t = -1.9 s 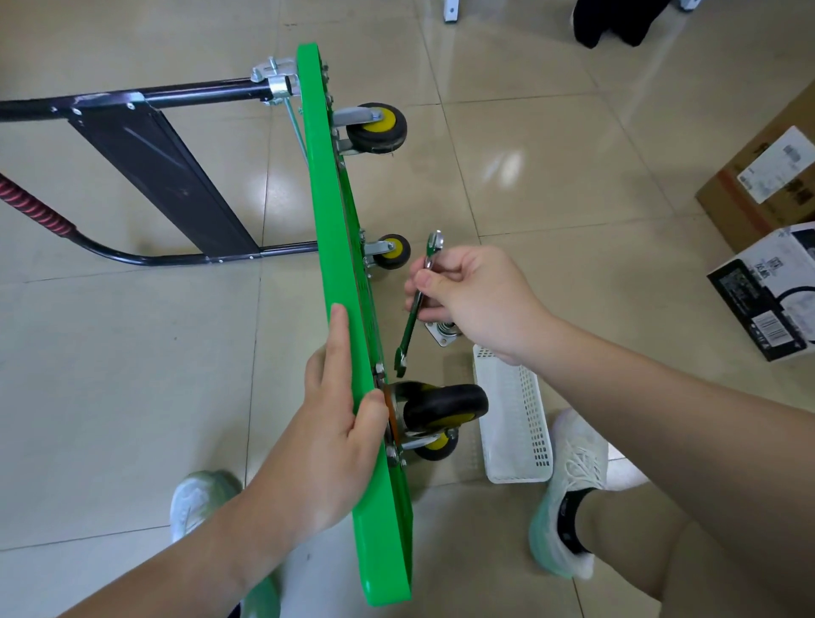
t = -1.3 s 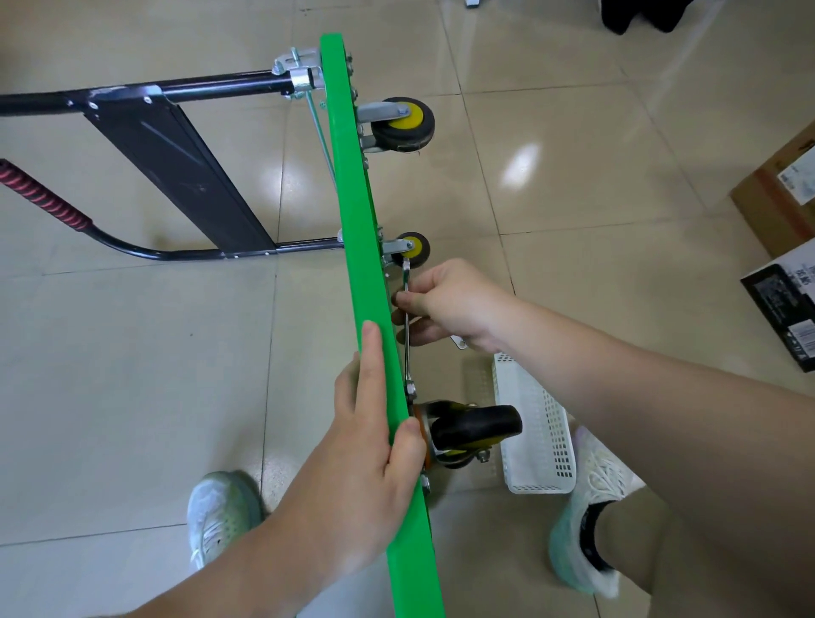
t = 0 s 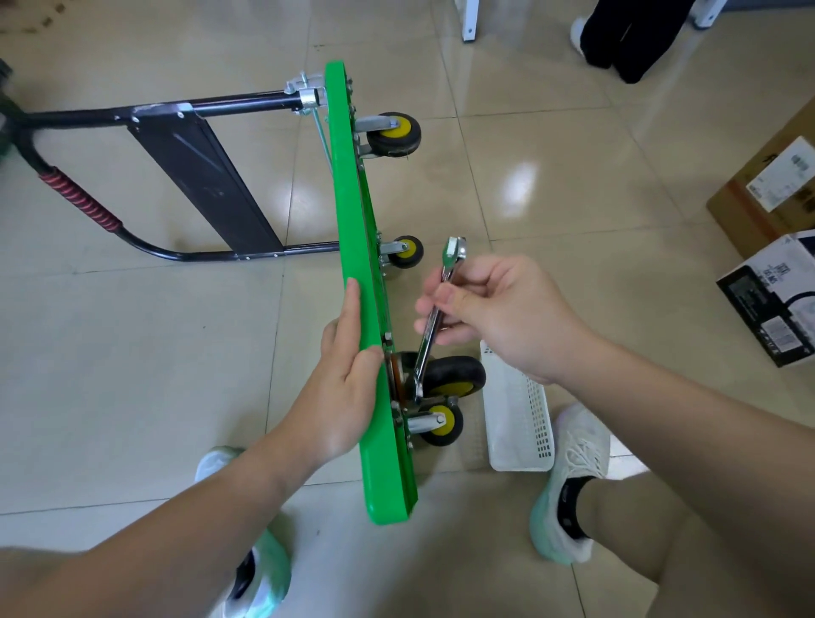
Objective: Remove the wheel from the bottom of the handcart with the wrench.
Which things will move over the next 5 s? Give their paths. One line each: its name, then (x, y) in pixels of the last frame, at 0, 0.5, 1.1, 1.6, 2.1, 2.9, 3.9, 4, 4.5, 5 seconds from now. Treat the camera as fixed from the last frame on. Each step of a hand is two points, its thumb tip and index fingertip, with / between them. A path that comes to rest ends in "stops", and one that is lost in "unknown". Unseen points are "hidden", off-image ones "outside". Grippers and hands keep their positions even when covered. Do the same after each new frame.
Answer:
silver combination wrench: (436, 319) (401, 335) (395, 342) (394, 347) (412, 397) (462, 424) (393, 338) (390, 347) (409, 415) (436, 423)
left hand: (374, 342)/(351, 278) (366, 345)/(349, 279) (370, 323)/(355, 268) (361, 323)/(351, 278) (367, 321)/(353, 275) (360, 318)/(354, 274) stops
right hand: (433, 291)/(424, 289) (386, 305)/(378, 306) (382, 311)/(371, 315) (375, 307)/(375, 316) (395, 382)/(392, 388) (448, 422)/(439, 418) (371, 309)/(363, 307) (366, 323)/(358, 321) (390, 421)/(374, 428) (421, 432)/(409, 438)

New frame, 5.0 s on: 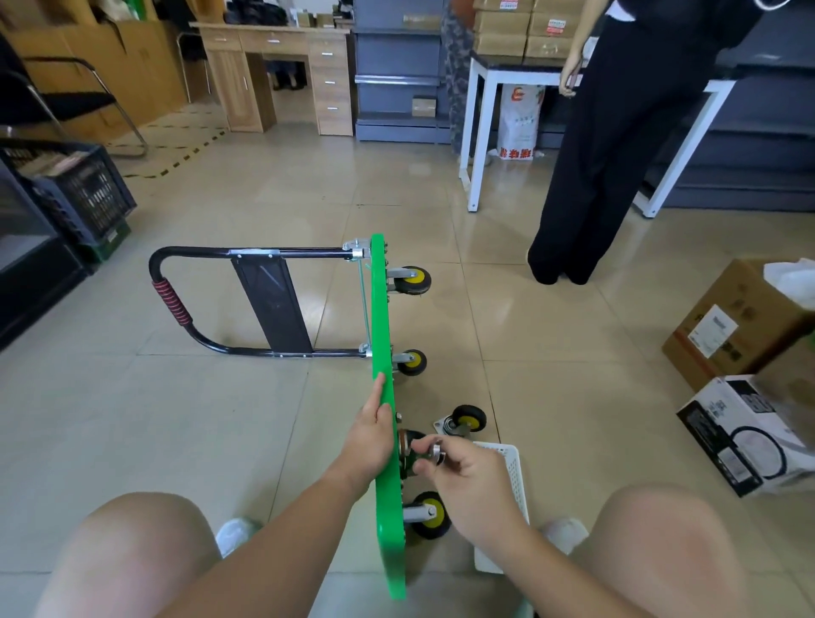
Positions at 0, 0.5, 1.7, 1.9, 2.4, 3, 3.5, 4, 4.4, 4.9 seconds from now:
silver combination wrench: (428, 457) (426, 420) (409, 434) (419, 482) (451, 435) (405, 413) (409, 434) (426, 501) (429, 498) (433, 423)
right hand: (418, 467)/(412, 460) (422, 406)/(417, 405) (401, 430)/(392, 432) (422, 486)/(400, 480) (442, 439)/(435, 436) (392, 401)/(387, 398) (399, 438)/(390, 434) (412, 517)/(405, 517) (424, 505)/(404, 486) (431, 402)/(428, 402)

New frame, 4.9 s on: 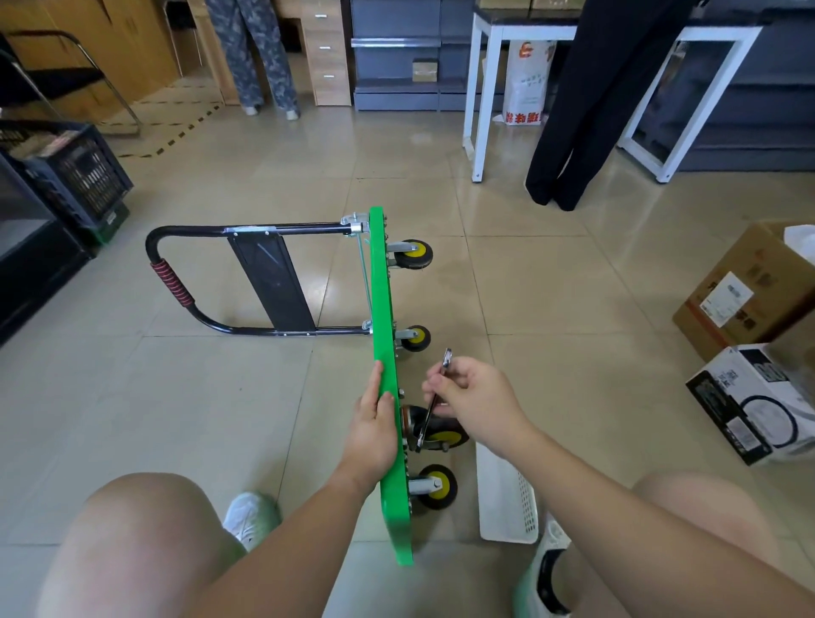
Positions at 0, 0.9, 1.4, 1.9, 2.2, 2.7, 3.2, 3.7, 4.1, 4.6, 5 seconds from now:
silver combination wrench: (433, 399) (402, 393) (417, 418) (427, 484) (447, 413) (414, 386) (406, 396) (421, 461) (427, 487) (433, 401) (413, 388)
right hand: (431, 378)/(427, 378) (395, 383)/(387, 385) (407, 419)/(399, 422) (441, 487)/(409, 479) (438, 407)/(437, 401) (406, 363)/(401, 365) (397, 386)/(389, 388) (430, 470)/(398, 455) (436, 494)/(411, 475) (428, 384)/(425, 378) (402, 365)/(397, 365)

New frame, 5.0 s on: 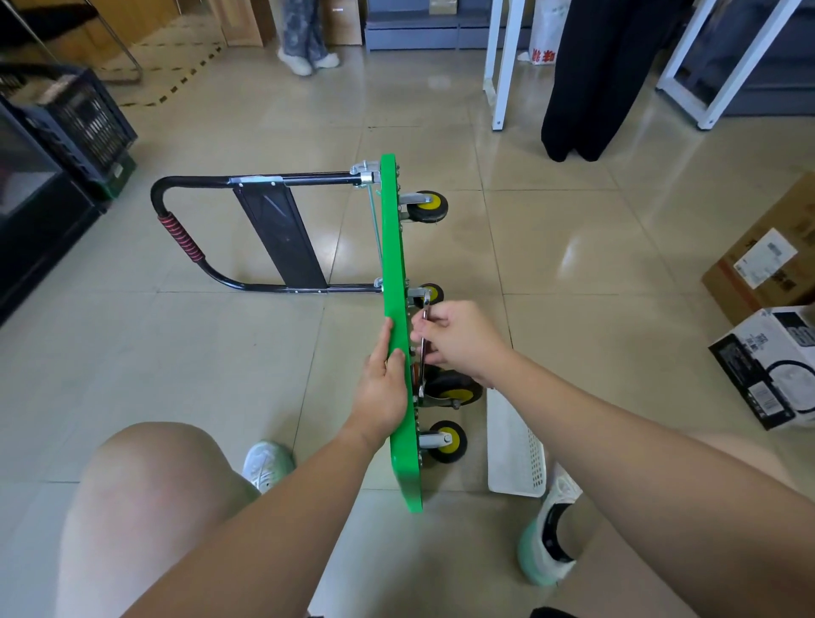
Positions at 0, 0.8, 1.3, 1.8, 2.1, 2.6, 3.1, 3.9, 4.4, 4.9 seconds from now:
silver combination wrench: (424, 345) (414, 347) (422, 381) (433, 442) (447, 357) (414, 347) (414, 349) (423, 453) (446, 352) (414, 341)
right hand: (414, 321)/(408, 321) (407, 334)/(398, 334) (417, 382)/(401, 377) (445, 446)/(416, 437) (442, 349)/(439, 335) (401, 329)/(396, 327) (406, 339)/(398, 337) (437, 464)/(407, 435) (441, 343)/(432, 338) (404, 325)/(399, 318)

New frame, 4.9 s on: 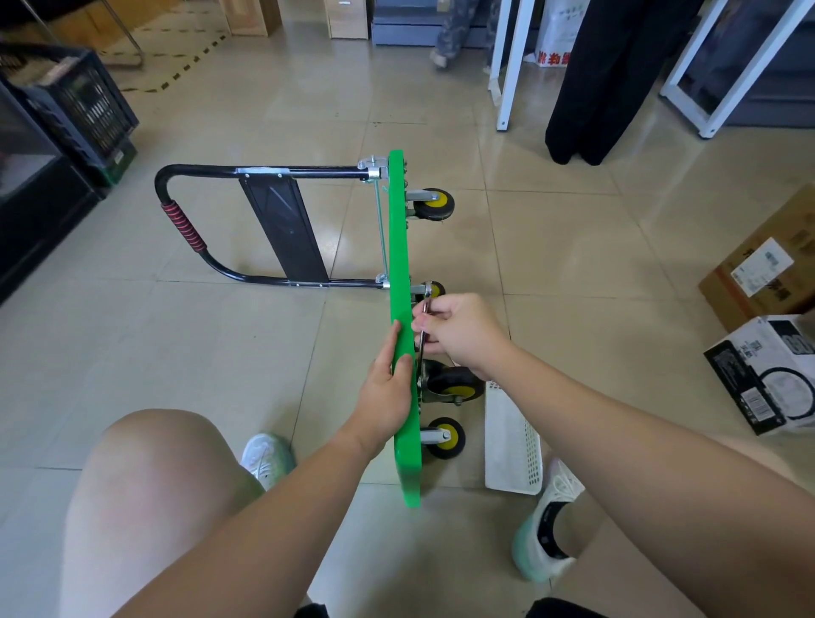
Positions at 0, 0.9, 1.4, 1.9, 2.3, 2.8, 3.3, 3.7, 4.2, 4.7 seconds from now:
silver combination wrench: (423, 336) (424, 338) (433, 345) (447, 381) (441, 344) (424, 345) (424, 348) (437, 426) (465, 366) (430, 343)
right hand: (414, 320)/(409, 313) (416, 326)/(409, 321) (425, 332)/(418, 330) (446, 381)/(431, 372) (439, 330)/(432, 323) (416, 330)/(409, 326) (418, 345)/(407, 341) (428, 437)/(417, 411) (455, 370)/(454, 354) (420, 320)/(413, 318)

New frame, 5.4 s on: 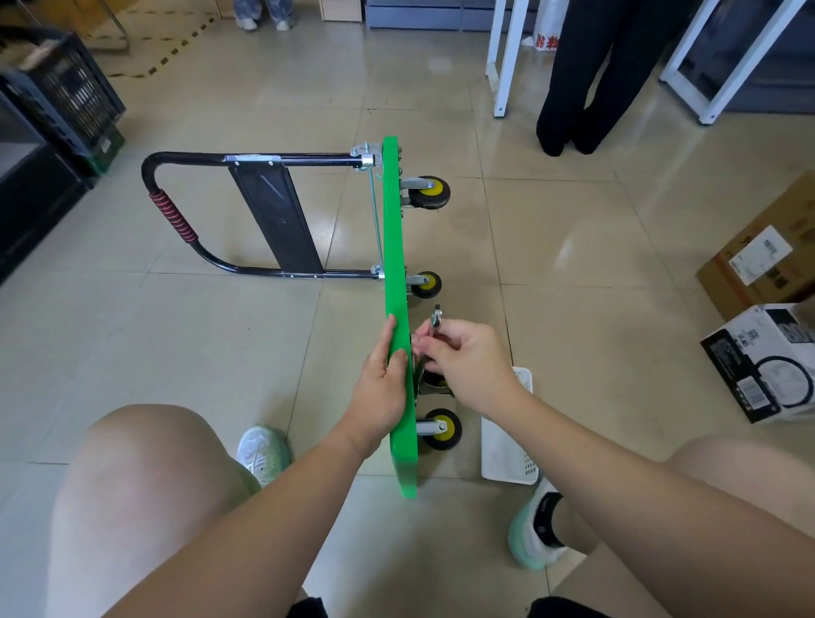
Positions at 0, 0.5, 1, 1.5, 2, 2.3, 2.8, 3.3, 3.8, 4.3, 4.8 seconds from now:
silver combination wrench: (427, 345) (431, 448) (453, 342) (422, 336) (430, 384) (439, 388) (472, 420) (494, 423) (469, 452) (439, 457) (429, 463)
right hand: (418, 338)/(409, 337) (441, 454)/(413, 438) (445, 336)/(441, 326) (412, 317)/(407, 317) (428, 391)/(407, 383) (434, 391)/(414, 380) (467, 386)/(477, 398) (507, 429)/(505, 430) (470, 456)/(453, 458) (439, 455)/(430, 468) (426, 461)/(416, 471)

